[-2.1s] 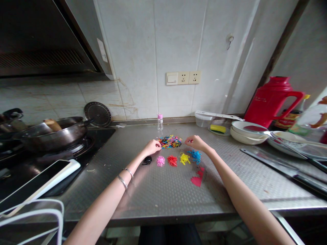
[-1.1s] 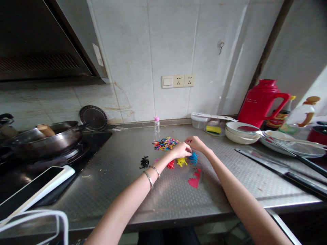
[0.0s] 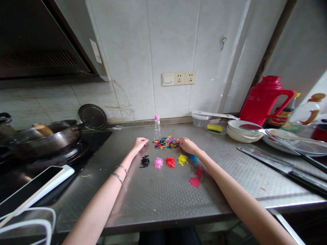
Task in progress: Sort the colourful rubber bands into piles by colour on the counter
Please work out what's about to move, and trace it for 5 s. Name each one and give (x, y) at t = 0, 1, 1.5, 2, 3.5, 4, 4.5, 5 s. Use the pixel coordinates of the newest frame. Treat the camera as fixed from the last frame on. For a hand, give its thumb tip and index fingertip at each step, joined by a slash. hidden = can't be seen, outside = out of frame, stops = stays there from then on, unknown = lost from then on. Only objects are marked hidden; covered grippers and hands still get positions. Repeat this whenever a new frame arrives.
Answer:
black rubber band: (177, 143) (148, 153) hidden hidden hidden hidden hidden hidden
black rubber band: hidden hidden hidden hidden (155, 147) (152, 144) (143, 157) hidden
left hand: (149, 140)/(149, 142) (148, 141)/(148, 143) (147, 141)/(148, 143) (148, 141)/(148, 143) (155, 147)/(155, 148) (153, 145)/(153, 146) (141, 158)/(141, 159) (144, 149)/(143, 153)
right hand: (180, 144)/(175, 143) (151, 153)/(143, 152) (158, 147)/(153, 146) (193, 135)/(189, 133) (192, 141)/(189, 141) (193, 141)/(190, 141) (193, 141)/(190, 140) (190, 140)/(187, 139)

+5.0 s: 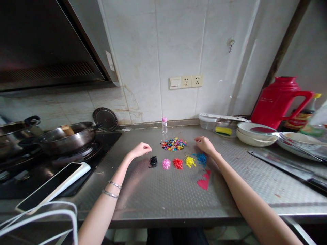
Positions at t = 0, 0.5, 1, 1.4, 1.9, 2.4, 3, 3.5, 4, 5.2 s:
black rubber band: hidden hidden (183, 147) (183, 147) (157, 153) hidden hidden hidden hidden hidden
blue rubber band: hidden hidden hidden hidden hidden hidden hidden hidden (174, 149) (200, 155)
left hand: (152, 150)/(151, 153) (152, 147)/(152, 150) (151, 147)/(151, 150) (151, 147)/(151, 150) (150, 147)/(151, 150) (151, 148)/(151, 150) (153, 149)/(153, 151) (167, 148)/(167, 148) (173, 150)/(174, 150) (200, 155)/(200, 154)
right hand: (197, 142)/(194, 141) (186, 148)/(184, 148) (185, 148)/(183, 149) (185, 147)/(184, 148) (162, 151)/(161, 152) (165, 152)/(161, 151) (203, 144)/(200, 142) stops

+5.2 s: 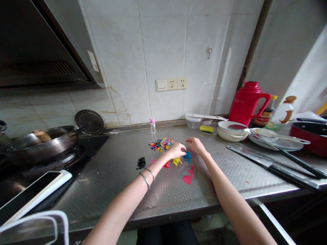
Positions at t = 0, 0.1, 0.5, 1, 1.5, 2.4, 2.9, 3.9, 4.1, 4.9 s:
left hand: (186, 154)/(186, 152) (183, 151)/(183, 149) (151, 141)/(152, 145) (144, 144)/(145, 147) (144, 146)/(145, 149) (144, 146)/(146, 149) (144, 146)/(146, 149) (145, 147)/(146, 150) (146, 148)/(147, 150) (155, 148)/(156, 149)
right hand: (189, 143)/(186, 142) (189, 143)/(186, 142) (188, 143)/(185, 143) (185, 145)/(182, 144) (177, 143)/(175, 142) (176, 142)/(175, 143) (178, 143)/(176, 143) (173, 143)/(172, 144) (174, 144)/(173, 144) (176, 144)/(175, 145)

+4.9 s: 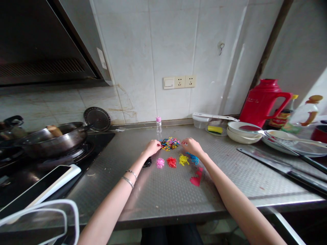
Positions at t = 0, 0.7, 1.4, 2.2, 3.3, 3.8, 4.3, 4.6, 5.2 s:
pink rubber band: (161, 146) (160, 145) (160, 156) hidden hidden hidden hidden hidden hidden
blue rubber band: hidden hidden hidden hidden (178, 141) (190, 146) hidden hidden hidden
left hand: (161, 147)/(161, 148) (160, 145)/(160, 147) (159, 156)/(160, 158) (152, 144)/(151, 148) (152, 146)/(150, 149) (151, 146)/(150, 150) (152, 147)/(151, 150) (157, 147)/(157, 149) (165, 150)/(167, 150)
right hand: (183, 144)/(182, 145) (183, 144)/(182, 145) (184, 145)/(182, 145) (179, 146)/(177, 144) (180, 142)/(179, 142) (192, 146)/(191, 148) (196, 149)/(195, 150) (197, 145)/(196, 146) (197, 147)/(194, 147)

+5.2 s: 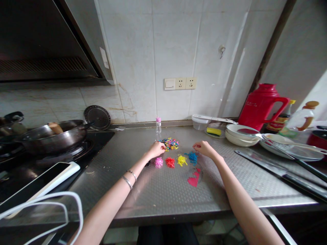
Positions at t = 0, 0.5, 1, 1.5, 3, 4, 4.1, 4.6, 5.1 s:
yellow rubber band: hidden (165, 149) (168, 148) (180, 158) hidden hidden hidden hidden hidden
yellow rubber band: hidden hidden hidden hidden (176, 143) (178, 142) (179, 151) hidden hidden
left hand: (164, 150)/(166, 150) (164, 149)/(165, 151) (167, 148)/(168, 150) (180, 158)/(181, 159) (154, 142)/(154, 147) (154, 142)/(154, 147) (154, 142)/(154, 147) (154, 143)/(154, 148) (158, 148)/(159, 150)
right hand: (195, 148)/(193, 148) (195, 149)/(193, 149) (195, 149)/(193, 150) (195, 149)/(192, 150) (180, 146)/(175, 141) (184, 147)/(178, 143) (185, 149)/(178, 145) (187, 147)/(181, 144) (192, 145)/(189, 143)

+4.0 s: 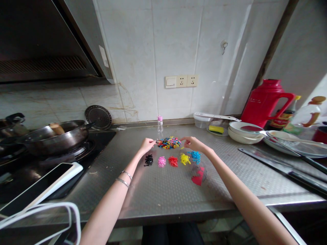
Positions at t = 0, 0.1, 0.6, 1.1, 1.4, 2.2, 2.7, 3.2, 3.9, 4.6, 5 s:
yellow rubber band: (180, 141) (182, 149) hidden hidden hidden hidden hidden hidden hidden hidden hidden
black rubber band: hidden hidden hidden hidden hidden (160, 143) (158, 141) (149, 153) hidden hidden hidden
left hand: (156, 141)/(156, 146) (156, 141)/(156, 146) (156, 142)/(156, 147) (160, 147)/(161, 148) (163, 149)/(162, 149) (160, 143)/(161, 145) (158, 141)/(159, 142) (149, 151)/(148, 153) (148, 147)/(146, 151) stops
right hand: (187, 146)/(180, 141) (188, 148)/(181, 144) (189, 145)/(183, 142) (194, 144)/(191, 142) (195, 144)/(191, 142) (194, 144)/(191, 142) (195, 144)/(192, 142) (196, 144)/(192, 142) (192, 143)/(189, 141) (181, 145)/(179, 143) (182, 144)/(180, 142)

